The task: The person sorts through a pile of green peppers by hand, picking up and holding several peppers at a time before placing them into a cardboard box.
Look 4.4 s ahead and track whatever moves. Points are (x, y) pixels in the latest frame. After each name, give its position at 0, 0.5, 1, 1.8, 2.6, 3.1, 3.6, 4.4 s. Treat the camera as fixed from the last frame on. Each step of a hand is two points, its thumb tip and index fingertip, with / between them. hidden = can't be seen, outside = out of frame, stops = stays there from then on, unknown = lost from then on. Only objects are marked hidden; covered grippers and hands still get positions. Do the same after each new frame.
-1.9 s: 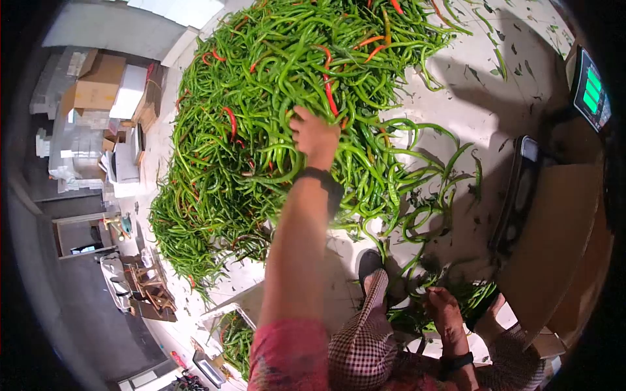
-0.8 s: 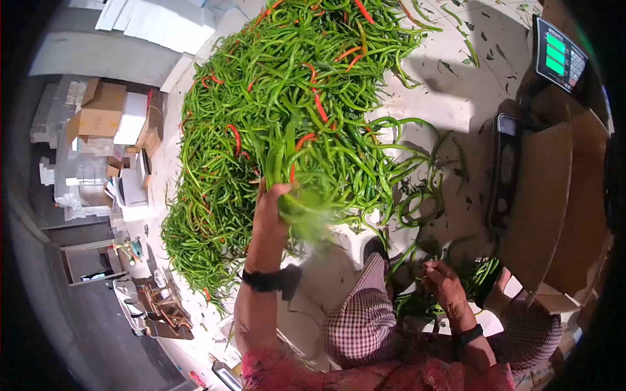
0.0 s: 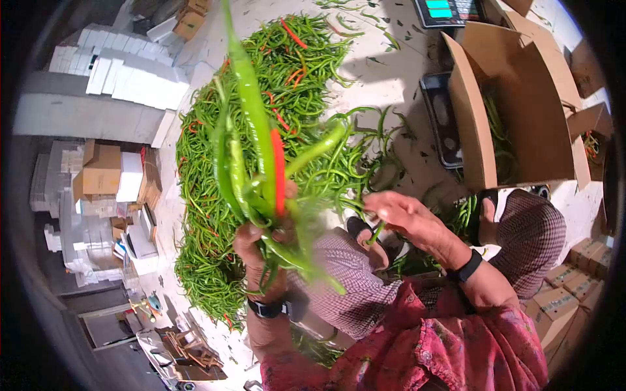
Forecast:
bunch of green peppers: (252, 181) (369, 220) (379, 243) (369, 247) (381, 242) (389, 241) (401, 237) (398, 221)
curved green pepper: (315, 151) (448, 177) (462, 160) (454, 222) (494, 232) hidden hidden hidden
red pepper: (279, 171) (395, 225) (400, 242) (391, 233) (401, 227) (418, 220) (440, 230) (570, 221)
long straight green pepper: (254, 112) (384, 165) (381, 179) (375, 176) (389, 170) (411, 173) (427, 171) (400, 182)
left hand: (254, 222)/(271, 181) (356, 261)/(391, 223) (375, 293)/(399, 225) (367, 283)/(388, 230) (381, 276)/(393, 221) (377, 267)/(397, 227) (399, 257)/(408, 231) (394, 243)/(406, 217)
right hand: (381, 211)/(369, 202) (423, 205)/(408, 193) (459, 197)/(452, 182) (462, 247)/(457, 235) (496, 249)/(472, 236) (429, 250)/(422, 235) (434, 233)/(438, 229) (581, 214)/(575, 208)

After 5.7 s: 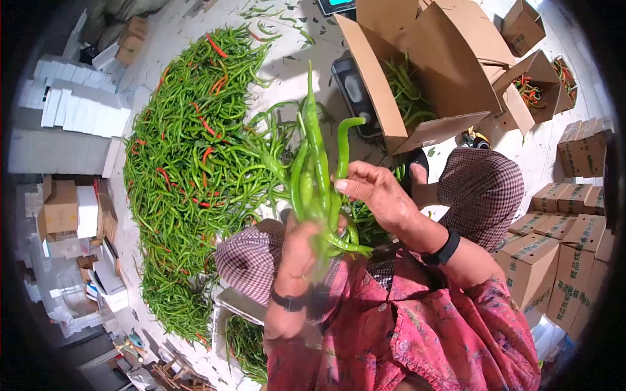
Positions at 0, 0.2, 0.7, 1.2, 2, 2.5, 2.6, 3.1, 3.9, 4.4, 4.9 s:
bunch of green peppers: (311, 186) (314, 183) (294, 184) (309, 186) (293, 199) (290, 197) (288, 197) (298, 196) (282, 213) (291, 205) (292, 203)
long straight green pepper: (317, 147) (321, 143) (300, 149) (327, 160) (366, 169) (377, 156) (377, 154) (348, 176) (377, 136) (386, 132) (397, 157)
hook-tipped green pepper: (343, 156) (342, 162) (396, 143) hidden hidden hidden hidden hidden hidden hidden hidden
curled green pepper: hidden hidden hidden hidden (320, 201) (372, 188) (373, 188) hidden hidden hidden hidden
wrinkled light green pepper: hidden hidden hidden hidden (285, 173) (287, 174) (286, 175) (306, 187) (363, 147) (373, 145) hidden
left hand: (321, 222)/(326, 193) (327, 220)/(328, 196) (308, 200)/(311, 187) (322, 204)/(323, 192) (301, 200)/(308, 189) (297, 196)/(301, 179) (293, 195)/(298, 178) (302, 193)/(309, 177) (277, 203)/(284, 187) (299, 202)/(304, 185) (289, 198)/(302, 186)
right hand: (341, 185)/(339, 186) (343, 187)/(342, 186) (396, 174)/(403, 162) (332, 193)/(323, 183) (356, 186)/(356, 183) (367, 176)/(365, 175) (369, 181)/(369, 177) (336, 206)/(342, 187) (376, 159)/(353, 153) (394, 162)/(361, 155) (385, 183)/(377, 170)

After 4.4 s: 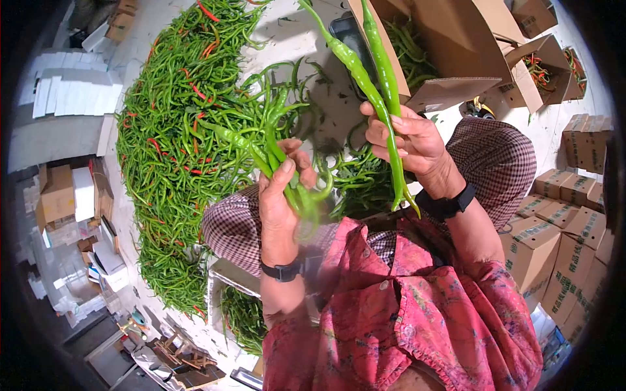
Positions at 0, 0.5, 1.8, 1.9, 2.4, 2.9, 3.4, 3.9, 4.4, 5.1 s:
bunch of green peppers: (279, 166) (280, 163) (320, 184) (309, 181) (329, 165) (339, 142) (373, 129) (370, 133) (319, 149) (331, 127)
long straight green pepper: (388, 88) (400, 117) (409, 75) stops
left hand: (287, 162)/(294, 143) (276, 157)/(292, 144) (300, 158)/(310, 144) (297, 159)/(308, 140) (302, 147)/(329, 139) (340, 169)/(323, 138) (281, 158)/(285, 136) (289, 161)/(291, 137) (305, 126)/(308, 114) (331, 122)/(322, 92)
right hand: (398, 118)/(360, 108) (388, 143)/(379, 129) (346, 122)/(347, 134) (354, 120)/(351, 132) (324, 188)/(321, 166) (336, 154)/(323, 150) (371, 134)/(357, 127) (376, 140)/(352, 128) (338, 232)/(320, 207) (388, 165)/(368, 142)

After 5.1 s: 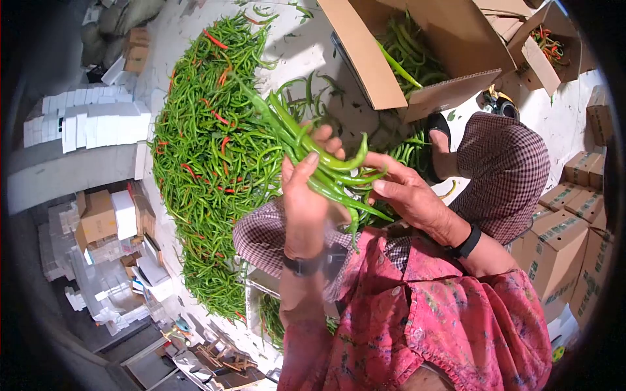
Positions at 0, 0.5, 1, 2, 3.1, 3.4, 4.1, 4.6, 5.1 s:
bunch of green peppers: (318, 158) (365, 37) hidden hidden hidden hidden hidden hidden hidden
bunch of curly green peppers: hidden hidden hidden (266, 159) (274, 153) (263, 146) (168, 161) (144, 185) (161, 206)
long hooked green pepper pair: hidden hidden hidden hidden hidden hidden (193, 121) (183, 124) (230, 144)
left hand: (316, 156)/(307, 125) (312, 5)/outside (223, 202)/(219, 192) (268, 174)/(257, 152) (280, 169)/(272, 148) (265, 159)/(256, 144) (168, 162)/(166, 144) (139, 197)/(139, 159) (161, 229)/(157, 183)
right hand: (374, 189)/(356, 166) (379, 173)/(366, 165) (359, 175)/(352, 175) (353, 176)/(352, 177) (346, 175)/(344, 174) (344, 176)/(341, 175) (335, 182)/(331, 183) (322, 142)/(320, 138) (308, 125)/(292, 83)

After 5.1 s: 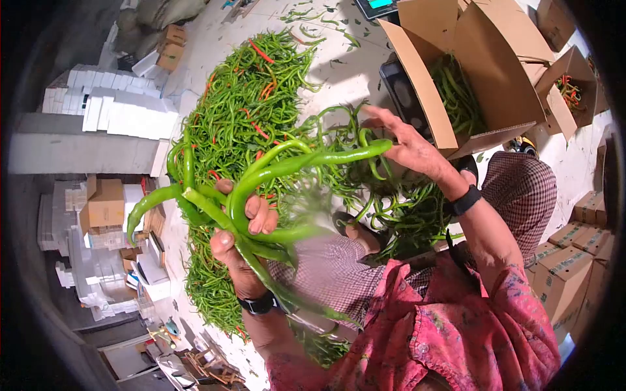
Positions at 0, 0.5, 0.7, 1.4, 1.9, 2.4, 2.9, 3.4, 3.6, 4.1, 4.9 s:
bunch of curly green peppers: (230, 210) (274, 225) (287, 230) (270, 212) (273, 211) (276, 219) (296, 209) (303, 204) (301, 199) (315, 191) (326, 191)
long hooked green pepper pair: (323, 158) (374, 156) (382, 162) (415, 140) (460, 58) hidden hidden hidden hidden hidden hidden
pair of curved green peppers: hidden hidden hidden hidden hidden (323, 157) (401, 152) (425, 109) (471, 52) (449, 93) (449, 93)
left hand: (227, 235)/(225, 184) (284, 248)/(271, 201) (304, 251)/(283, 210) (262, 224)/(258, 185) (267, 224)/(261, 182) (263, 225)/(268, 181) (296, 211)/(295, 182) (312, 199)/(309, 178) (309, 197)/(308, 177) (327, 193)/(321, 164) (336, 190)/(333, 168)
right hand: (379, 154)/(369, 111) (401, 152)/(386, 155) (405, 138)/(386, 150) (428, 112)/(404, 107) (441, 17)/(419, 16) (391, 185)/(388, 159) (350, 218)/(351, 198) (404, 167)/(403, 138) (457, 85)/(455, 61) (356, 211)/(364, 203) (387, 201)/(383, 190)

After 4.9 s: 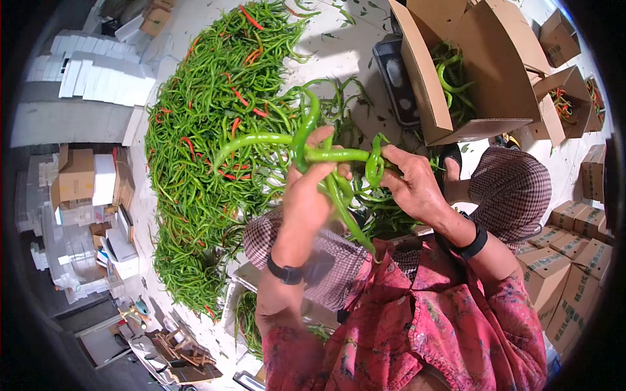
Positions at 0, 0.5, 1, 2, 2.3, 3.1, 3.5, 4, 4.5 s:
bunch of curly green peppers: (318, 156) (318, 157) (329, 155) (354, 151) (351, 145) (335, 159) (354, 155) (432, 148) (405, 142)
left hand: (332, 155)/(328, 131) (349, 168)/(344, 144) (350, 164)/(345, 148) (372, 160)/(371, 138) (368, 143)/(371, 128) (311, 126)/(320, 113) (322, 128)/(337, 116) (344, 139)/(336, 127) (394, 184)/(378, 139)
right hand: (384, 174)/(381, 161) (385, 174)/(375, 163) (416, 152)/(398, 130) (411, 189)/(414, 176) (397, 197)/(394, 179) (358, 208)/(355, 175) (387, 182)/(392, 162) (426, 165)/(417, 150) (404, 150)/(391, 134)

